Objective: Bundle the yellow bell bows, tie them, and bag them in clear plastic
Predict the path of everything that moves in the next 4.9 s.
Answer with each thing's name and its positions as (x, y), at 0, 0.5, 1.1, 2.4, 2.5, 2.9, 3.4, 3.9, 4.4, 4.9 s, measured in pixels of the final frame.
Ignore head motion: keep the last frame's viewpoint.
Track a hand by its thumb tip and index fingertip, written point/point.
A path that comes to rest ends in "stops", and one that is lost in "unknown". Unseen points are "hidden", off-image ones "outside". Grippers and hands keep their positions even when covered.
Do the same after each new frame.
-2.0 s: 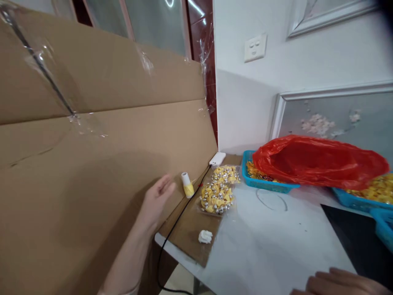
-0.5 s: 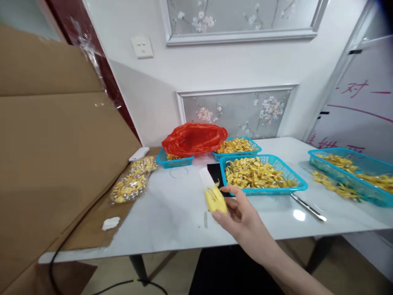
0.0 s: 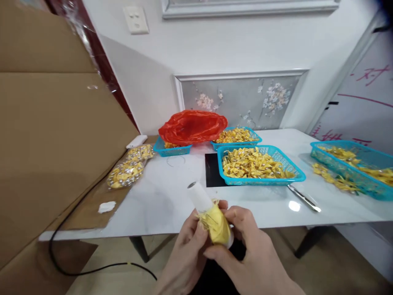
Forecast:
yellow thread spool on white cone: (212, 217) (203, 199) (200, 195) (194, 192) (194, 191) (199, 193) (200, 191) (202, 193) (203, 192) (201, 197)
short yellow thread piece: hidden hidden hidden hidden hidden (207, 174) (214, 169) (219, 171) hidden hidden
left hand: (204, 218)/(214, 203) (201, 202)/(203, 191) (193, 190)/(203, 190) (187, 194)/(198, 184) (189, 194)/(198, 184) (192, 195)/(201, 186) (198, 197)/(199, 187) (196, 197)/(207, 195) (198, 196)/(206, 191) (196, 198)/(205, 205)
right hand: (215, 244)/(220, 218) (210, 199)/(213, 203) (229, 169)/(230, 172) (225, 176)/(222, 173) (213, 186)/(211, 178) (213, 171)/(215, 178) (225, 159)/(223, 159) (227, 163)/(223, 161) (218, 179)/(208, 185) (209, 193)/(212, 199)

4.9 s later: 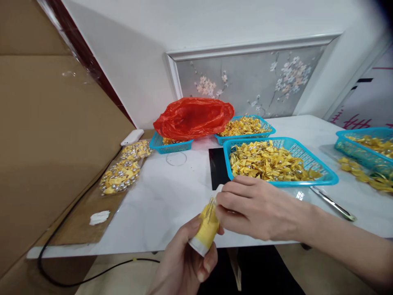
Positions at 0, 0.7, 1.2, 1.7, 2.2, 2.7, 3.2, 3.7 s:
yellow thread spool on white cone: (209, 221) (177, 215) (171, 200) (167, 190) (176, 189) (177, 202) (179, 187) (180, 185)
blue basket of yellow bell bows: (276, 162) (276, 162) (276, 162) (276, 162) (270, 161) (251, 160) (250, 156) (250, 156)
short yellow thread piece: hidden (250, 183) (248, 184) (265, 186) hidden hidden hidden (240, 202)
left hand: (201, 216)/(215, 229) (175, 215)/(185, 208) unknown
right hand: (220, 215)/(224, 219) (247, 164)/(249, 170) (250, 159)/(252, 164) (262, 179)/(259, 179) (273, 182)/(270, 182) (251, 181)/(245, 178) (246, 200)/(240, 188) (243, 211)/(246, 211)

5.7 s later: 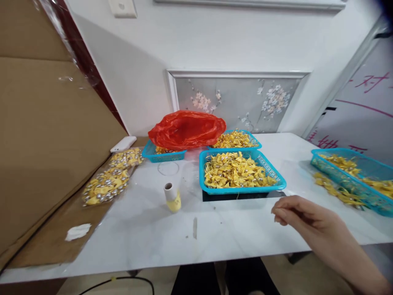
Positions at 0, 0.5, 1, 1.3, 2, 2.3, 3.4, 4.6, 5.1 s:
yellow thread spool on white cone: (173, 197) (173, 197) (177, 192) (197, 209) (202, 229) (202, 231) (207, 228) (191, 225) (180, 226)
right hand: (278, 209)/(276, 214) (246, 222)/(242, 232) (260, 215)/(252, 219) (262, 214)/(255, 220) (232, 226)/(218, 232) (225, 233)/(215, 241) (215, 207)/(214, 213) (199, 218)/(194, 216) (189, 215)/(189, 225)

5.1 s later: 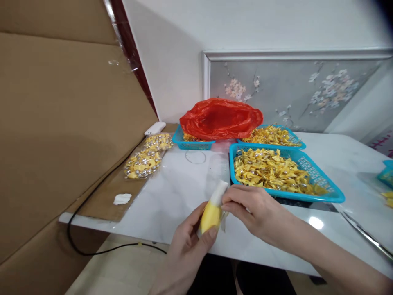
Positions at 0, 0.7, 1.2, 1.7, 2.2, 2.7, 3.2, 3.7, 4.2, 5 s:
yellow thread spool on white cone: (213, 211) (104, 248) (83, 272) (74, 277) (64, 273) (75, 268) (71, 277) (73, 277) (75, 275) (62, 276)
short yellow thread piece: (222, 215) (84, 208) (56, 209) (62, 214) (67, 218) stops
short yellow thread piece: hidden hidden hidden hidden hidden (51, 220) (80, 207) (87, 207) (83, 211) (89, 200)
left hand: (216, 222)/(216, 199) (97, 262)/(110, 242) (69, 289)/(88, 267) (60, 291)/(82, 269) (52, 286)/(69, 269) (65, 278)/(84, 261) (56, 291)/(79, 272) (56, 289)/(79, 271) (58, 288)/(82, 269) (51, 287)/(71, 268)
right hand: (223, 203)/(223, 213) (86, 200)/(95, 209) (58, 204)/(65, 206) (63, 217)/(71, 219) (37, 266)/(30, 276) (54, 217)/(58, 222) (78, 204)/(85, 203) (84, 205)/(93, 201) (79, 209)/(86, 204) (83, 200)/(92, 197)

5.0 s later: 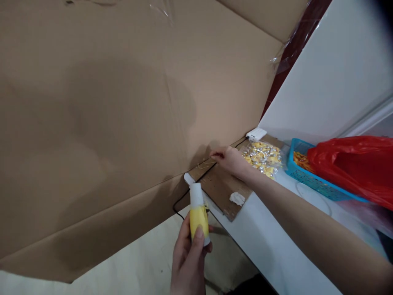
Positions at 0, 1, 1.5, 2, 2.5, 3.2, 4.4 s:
short yellow thread piece: (209, 159) (205, 162) (203, 165) (207, 160) (205, 156) (206, 156) (202, 160)
right hand: (208, 156)/(211, 158) (210, 157)/(205, 160) (206, 164)/(207, 165) (215, 156)/(207, 156) (206, 150)/(201, 146) (211, 144)/(209, 144) (207, 156)/(208, 161)

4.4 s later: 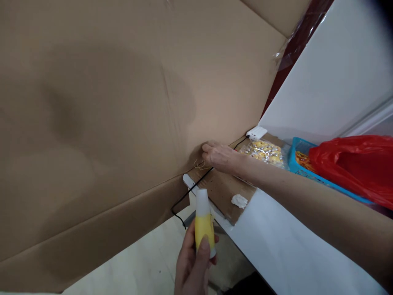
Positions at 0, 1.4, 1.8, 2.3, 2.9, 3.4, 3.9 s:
yellow thread spool on white cone: (204, 225) (207, 224) (209, 221) (197, 219) (199, 219) (202, 219) (195, 229)
left hand: (204, 232)/(201, 219) (215, 236)/(196, 217) (214, 227)/(201, 214) (204, 225)/(192, 213) (203, 225)/(193, 213) (206, 227)/(197, 214) (196, 236)/(189, 224)
right hand: (207, 156)/(208, 161) (219, 219)/(221, 230) (227, 187)/(230, 199) (210, 152)/(212, 151) (211, 154)/(214, 153) (208, 208)/(209, 218) (194, 166)/(191, 169)

